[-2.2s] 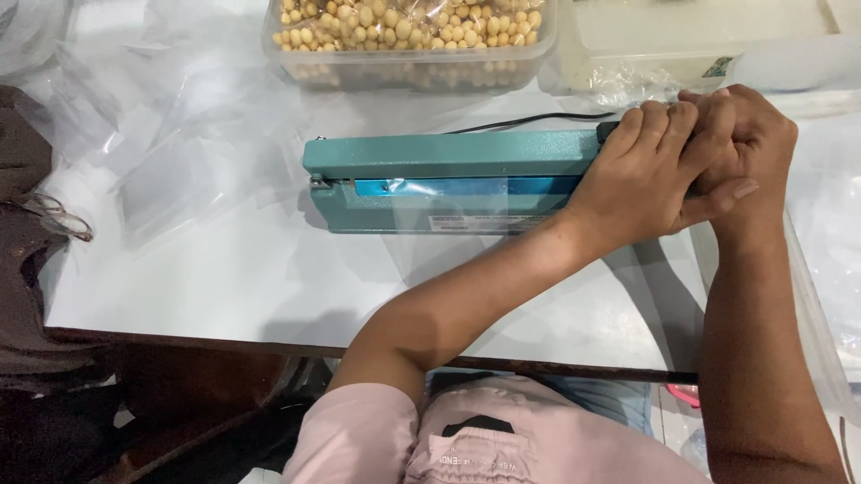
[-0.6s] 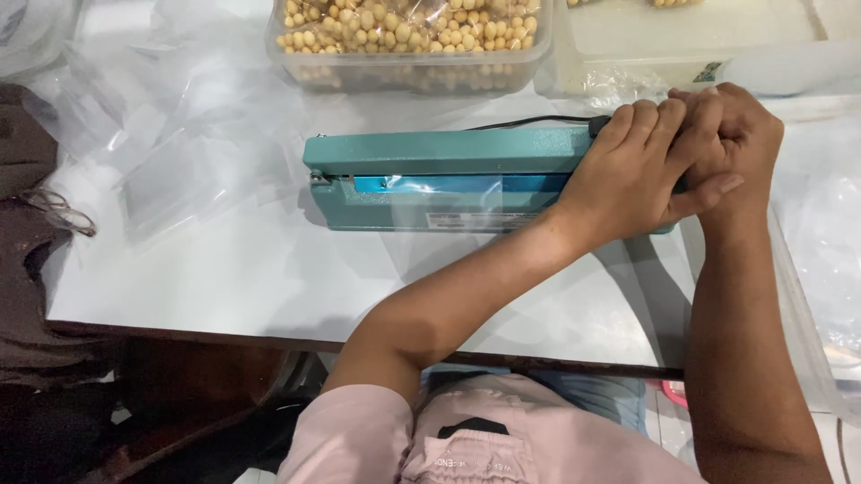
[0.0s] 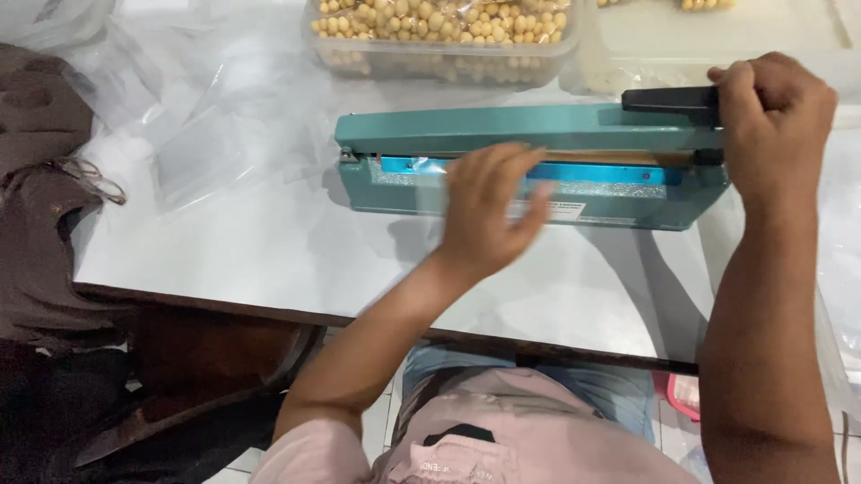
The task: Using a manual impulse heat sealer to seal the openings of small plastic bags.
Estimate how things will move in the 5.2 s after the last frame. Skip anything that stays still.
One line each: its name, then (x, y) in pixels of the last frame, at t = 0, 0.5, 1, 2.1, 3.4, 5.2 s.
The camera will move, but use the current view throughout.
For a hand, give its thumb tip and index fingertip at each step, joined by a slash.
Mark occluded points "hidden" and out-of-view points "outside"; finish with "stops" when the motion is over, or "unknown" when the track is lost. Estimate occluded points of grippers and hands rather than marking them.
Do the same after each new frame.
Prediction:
teal heat sealer lever arm: (552, 128) (564, 110) (582, 82) stops
small clear plastic bag: (457, 212) (457, 212) (470, 217) (526, 219) (547, 242) hidden
left hand: (545, 189)/(541, 157) (441, 227)/(413, 214) (430, 218)/(433, 222) (488, 236)/(496, 216) (508, 209)/(518, 197) (449, 235)/(455, 221)

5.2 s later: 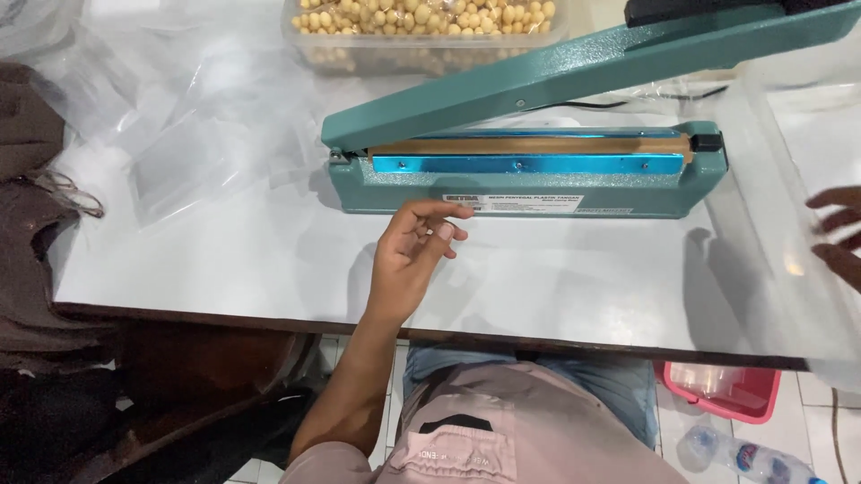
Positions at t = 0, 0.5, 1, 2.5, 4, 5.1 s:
small clear plastic bag: hidden hidden hidden (412, 94) (593, 195) (540, 215)
left hand: (448, 229)/(453, 214) (445, 234)/(454, 221) (285, 162)/(284, 153) (410, 190)/(436, 194) (508, 220)/(527, 210) (480, 219)/(501, 217)
right hand: (816, 241)/(815, 206) (758, 234)/(763, 204) (598, 323)/(578, 287) (595, 251)/(537, 220) (619, 174)/(613, 189) (583, 206)/(589, 194)

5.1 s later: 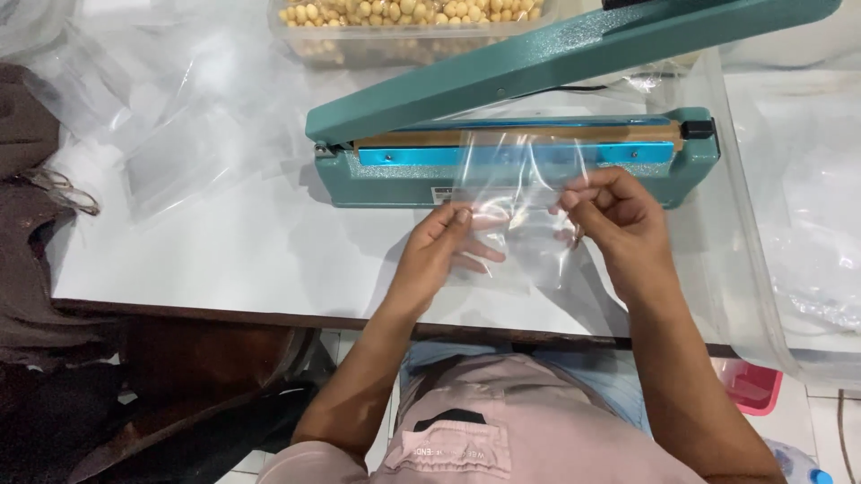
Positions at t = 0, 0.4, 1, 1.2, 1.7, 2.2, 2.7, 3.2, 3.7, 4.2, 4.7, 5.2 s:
small clear plastic bag: (522, 208) (486, 194) (462, 198) stops
left hand: (462, 213)/(484, 211) (447, 219)/(431, 165) (432, 215)/(425, 155) (430, 198)/(420, 143) (421, 196)/(412, 142) (423, 192)/(409, 138) (419, 191)/(412, 141) (420, 196)/(411, 145) (424, 198)/(415, 147) (419, 198)/(413, 140) stops
right hand: (564, 199)/(571, 186) (538, 179)/(549, 165) (466, 207)/(459, 157) (465, 211)/(457, 158) (474, 202)/(475, 144) (500, 182)/(499, 135) (500, 182)/(500, 136) (500, 187)/(496, 139) (504, 184)/(506, 144) (502, 180)/(499, 145) (503, 174)/(498, 142) (502, 173)/(499, 139)

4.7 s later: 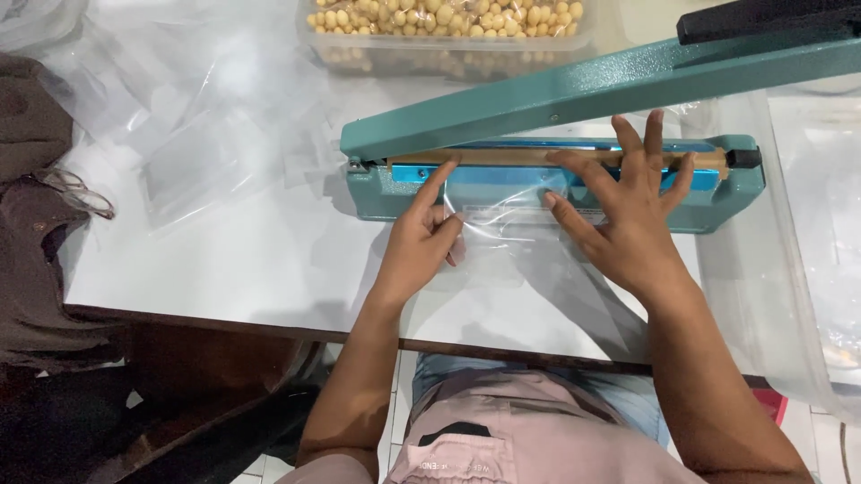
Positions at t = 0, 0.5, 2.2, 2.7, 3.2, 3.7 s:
teal heat sealer lever arm: (618, 82) (618, 82) (612, 102) (590, 123) (579, 129) (574, 133)
left hand: (458, 217)/(454, 157) (457, 216)/(451, 157) (454, 215)/(434, 204) stops
right hand: (552, 201)/(547, 168) (550, 199)/(548, 165) (794, 9)/(763, 28) (768, 47)/(746, 79) (756, 66)/(759, 113) (749, 76)/(741, 111)

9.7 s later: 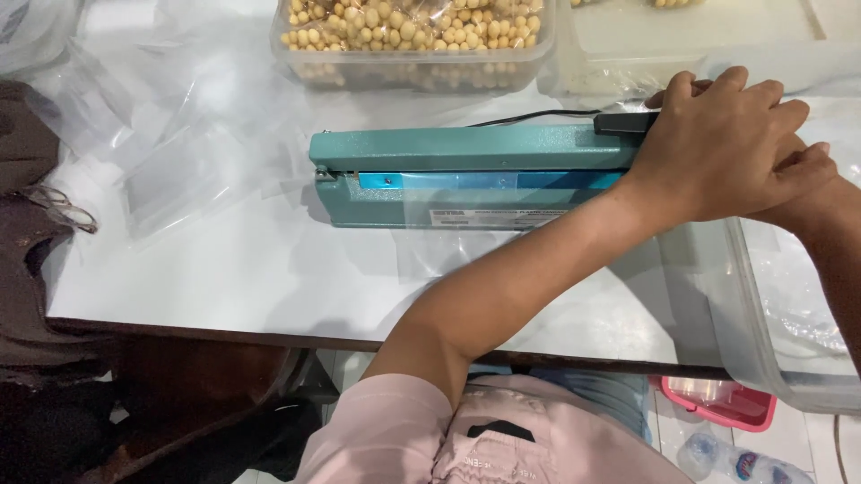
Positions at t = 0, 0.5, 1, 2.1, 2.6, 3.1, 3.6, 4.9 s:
teal heat sealer lever arm: (518, 147) (517, 150) (520, 149) (572, 91) stops
small clear plastic bag: (460, 226) (460, 226) (460, 226) (468, 224) (472, 220) (515, 212) (506, 239) (490, 219)
left hand: (821, 145)/(771, 144) (826, 150)/(777, 139) (734, 246)/(746, 180) (424, 237)/(428, 242) (417, 211)/(422, 223) (474, 263)/(486, 258) (462, 238)/(470, 216) (433, 223)/(441, 233)

